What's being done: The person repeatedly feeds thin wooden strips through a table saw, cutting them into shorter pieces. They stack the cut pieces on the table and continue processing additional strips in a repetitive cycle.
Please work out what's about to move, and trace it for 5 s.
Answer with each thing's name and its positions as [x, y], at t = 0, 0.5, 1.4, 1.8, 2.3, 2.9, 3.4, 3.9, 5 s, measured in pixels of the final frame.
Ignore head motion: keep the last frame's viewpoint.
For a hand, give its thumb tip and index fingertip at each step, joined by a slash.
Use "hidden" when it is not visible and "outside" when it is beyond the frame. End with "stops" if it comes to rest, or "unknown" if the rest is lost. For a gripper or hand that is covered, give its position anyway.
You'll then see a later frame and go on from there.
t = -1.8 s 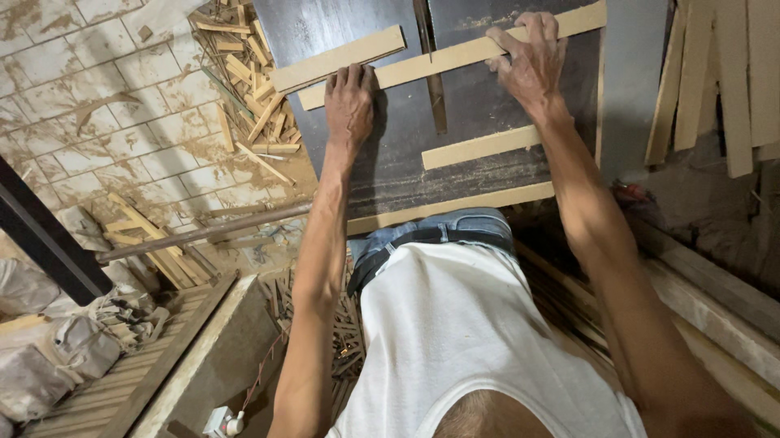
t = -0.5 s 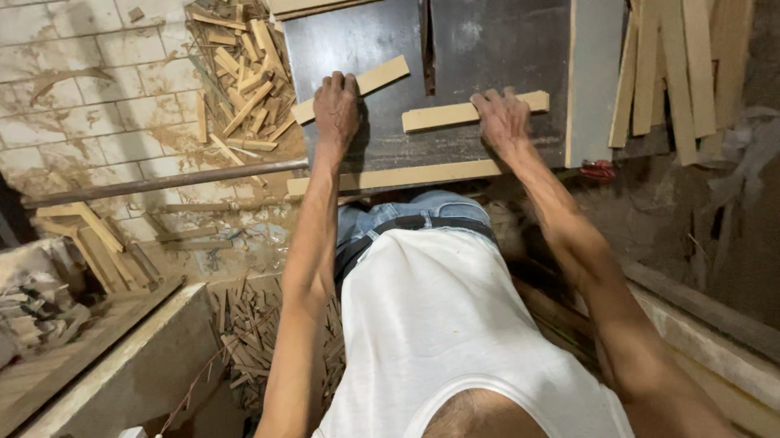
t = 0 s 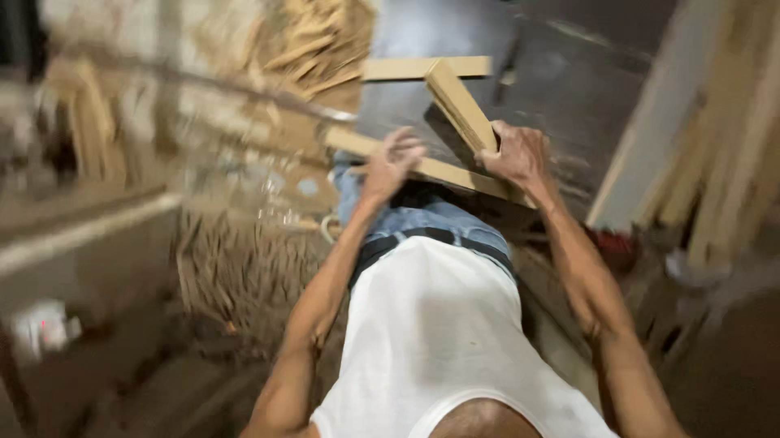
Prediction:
stack of short wooden strips: outside outside outside [365, 137] [299, 255] hidden hidden hidden hidden
short wooden strip: [463, 117] [266, 203] hidden hidden hidden hidden hidden hidden hidden
wooden strip: [470, 112] [276, 200] hidden hidden hidden hidden hidden hidden hidden
short wooden offcut: [427, 68] [427, 68] [444, 20] [367, 145] [300, 255] hidden hidden hidden hidden
bundle of long wooden strips: [719, 152] [719, 152] [719, 152] [719, 152] [719, 152] [719, 152] [717, 158] [736, 126] [621, 164]
left hand: [422, 147]/[412, 121] [268, 195]/[258, 192] [294, 229]/[289, 230] [297, 238]/[289, 235] [298, 232]/[289, 232] [343, 230]/[343, 229] [325, 222]/[320, 220] [342, 216]/[337, 212] [583, 210]/[579, 189]
right hand: [477, 152]/[483, 133] [398, 170]/[392, 141] [447, 20]/[441, 18] unknown

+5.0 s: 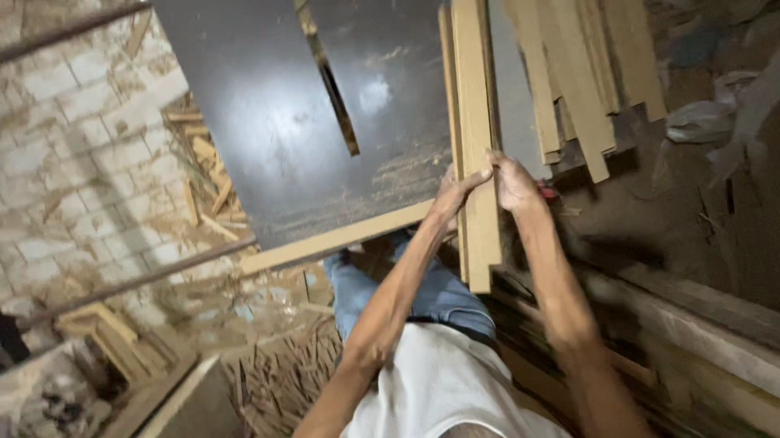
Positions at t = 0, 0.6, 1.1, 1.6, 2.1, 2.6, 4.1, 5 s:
bundle of long wooden strips: [473, 128] [467, 167] [479, 161] [474, 157] [468, 154] [470, 126] [525, 30] [498, 3]
left hand: [486, 174]/[479, 155] [474, 203]/[464, 183] [474, 210]/[469, 186] [469, 204]/[459, 188] [468, 195]/[452, 185] [457, 196]/[444, 180] [533, 73]/outside outside
right hand: [490, 149]/[479, 152] [487, 162]/[484, 163] [480, 180]/[490, 161] [485, 184]/[491, 155] [472, 172]/[477, 152] [469, 160]/[478, 147] [490, 67]/[509, 25] [477, 64]/outside

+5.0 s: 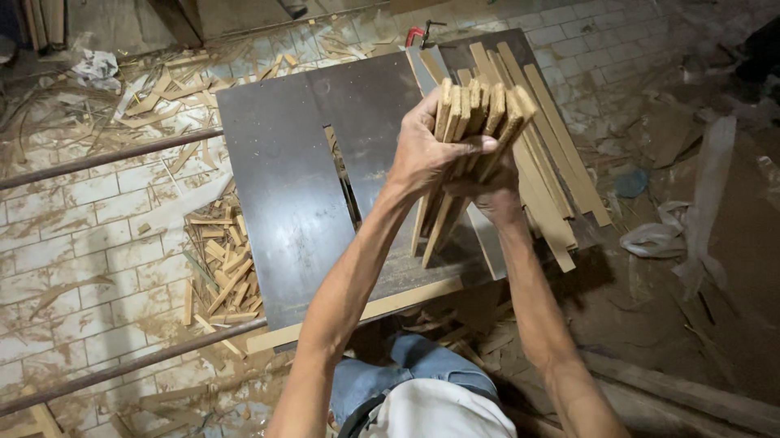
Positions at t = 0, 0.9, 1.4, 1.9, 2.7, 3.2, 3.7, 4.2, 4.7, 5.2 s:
long wooden strip: [356, 313] [356, 313] [361, 322] [372, 307] [377, 293] hidden hidden hidden hidden hidden
bundle of long wooden strips: [466, 152] [415, 231] [397, 259] [373, 274] [374, 276] [384, 275] [391, 281] [393, 285] [398, 295] [398, 295]
wooden strip: hidden hidden hidden hidden hidden hidden hidden [386, 268] [380, 258] [377, 242]

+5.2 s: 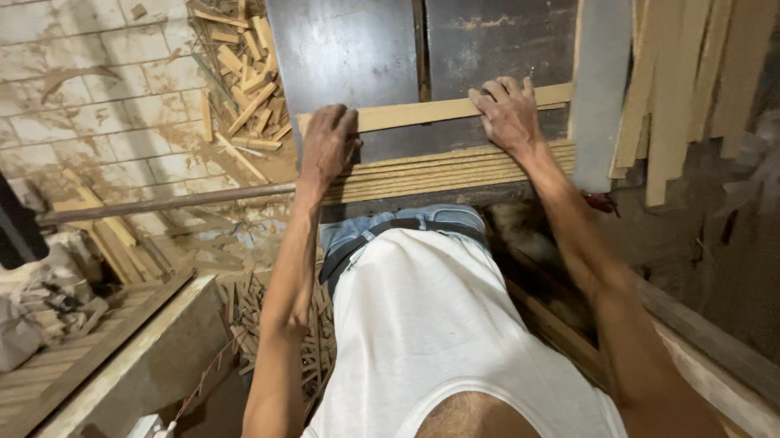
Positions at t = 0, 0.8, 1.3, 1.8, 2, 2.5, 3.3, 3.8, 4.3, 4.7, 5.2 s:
wooden strip: [436, 111] [440, 104] [435, 79] [438, 60] [436, 51] [501, 89] [584, 45] [583, 72] stops
short wooden offcut: hidden hidden hidden hidden hidden [334, 95] [312, 110] [172, 263] hidden hidden hidden
wooden strip: hidden hidden hidden hidden hidden hidden hidden hidden [440, 151] [440, 134] [431, 129]
left hand: [358, 138]/[353, 109] [382, 115]/[386, 95] [373, 93]/[381, 67] [371, 78]/[379, 52] [374, 69]/[379, 43] [348, 95]/[350, 73] [323, 110]/[324, 85] [182, 256]/[163, 265] [283, 193]/[275, 181] [360, 139]/[360, 126] [356, 144]/[362, 120]
right hand: [481, 106]/[469, 92] [464, 113]/[469, 86] [460, 90]/[470, 61] [464, 76]/[468, 47] [461, 67]/[467, 36] [484, 84]/[474, 77] [575, 65]/[582, 57] [544, 124]/[548, 112] [481, 159]/[480, 140] [470, 128]/[467, 118] [473, 138]/[472, 114]

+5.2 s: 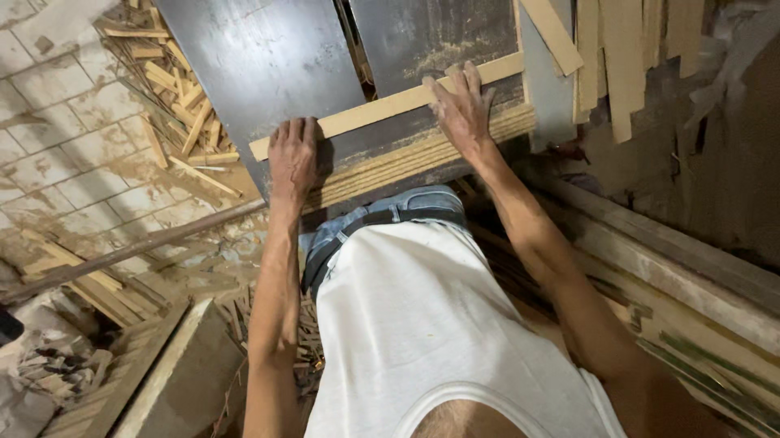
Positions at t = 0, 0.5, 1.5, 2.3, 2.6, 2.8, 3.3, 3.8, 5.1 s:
wooden strip: [548, 27] [548, 27] [548, 27] [542, 5] outside outside outside [560, 4] hidden
wooden strip: [388, 107] [384, 96] [372, 33] [533, 20] outside [529, 8] outside outside hidden
short wooden offcut: hidden hidden hidden [274, 107] [272, 106] [274, 107] [272, 104] [230, 151] hidden
left hand: [312, 141]/[311, 114] [327, 123]/[321, 97] [294, 60]/[295, 25] [283, 105]/[280, 83] [282, 107]/[276, 79] [281, 112]/[276, 81] [281, 104]/[273, 75] [241, 157]/[208, 144] [305, 244]/[298, 246]
right hand: [434, 106]/[427, 80] [421, 92]/[419, 64] [409, 26]/outside outside [513, 2]/outside [510, 9]/outside [530, 8]/outside [555, 23]/outside [213, 279]/[206, 264]

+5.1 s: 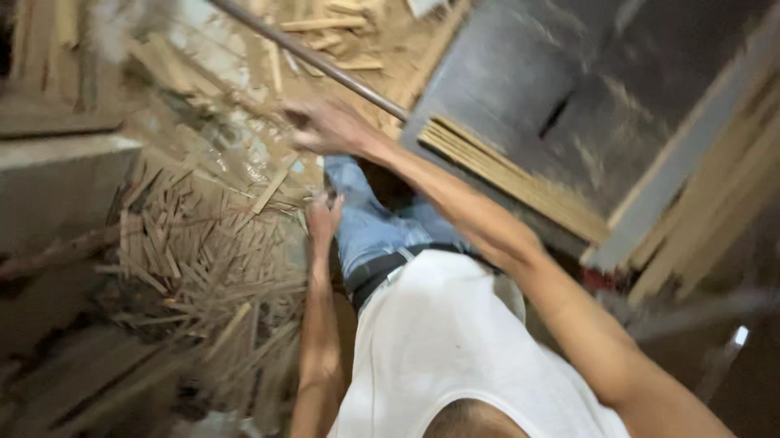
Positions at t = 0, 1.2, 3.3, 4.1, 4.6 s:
wooden strip: hidden [518, 165] hidden [534, 151] [537, 152]
left hand: [348, 191]/[336, 187] [442, 112]/[443, 93] [40, 239]/[24, 243] [490, 125]/[511, 108] [496, 129]/[513, 115]
right hand: [296, 136]/[301, 120] [553, 187]/[553, 179] unknown

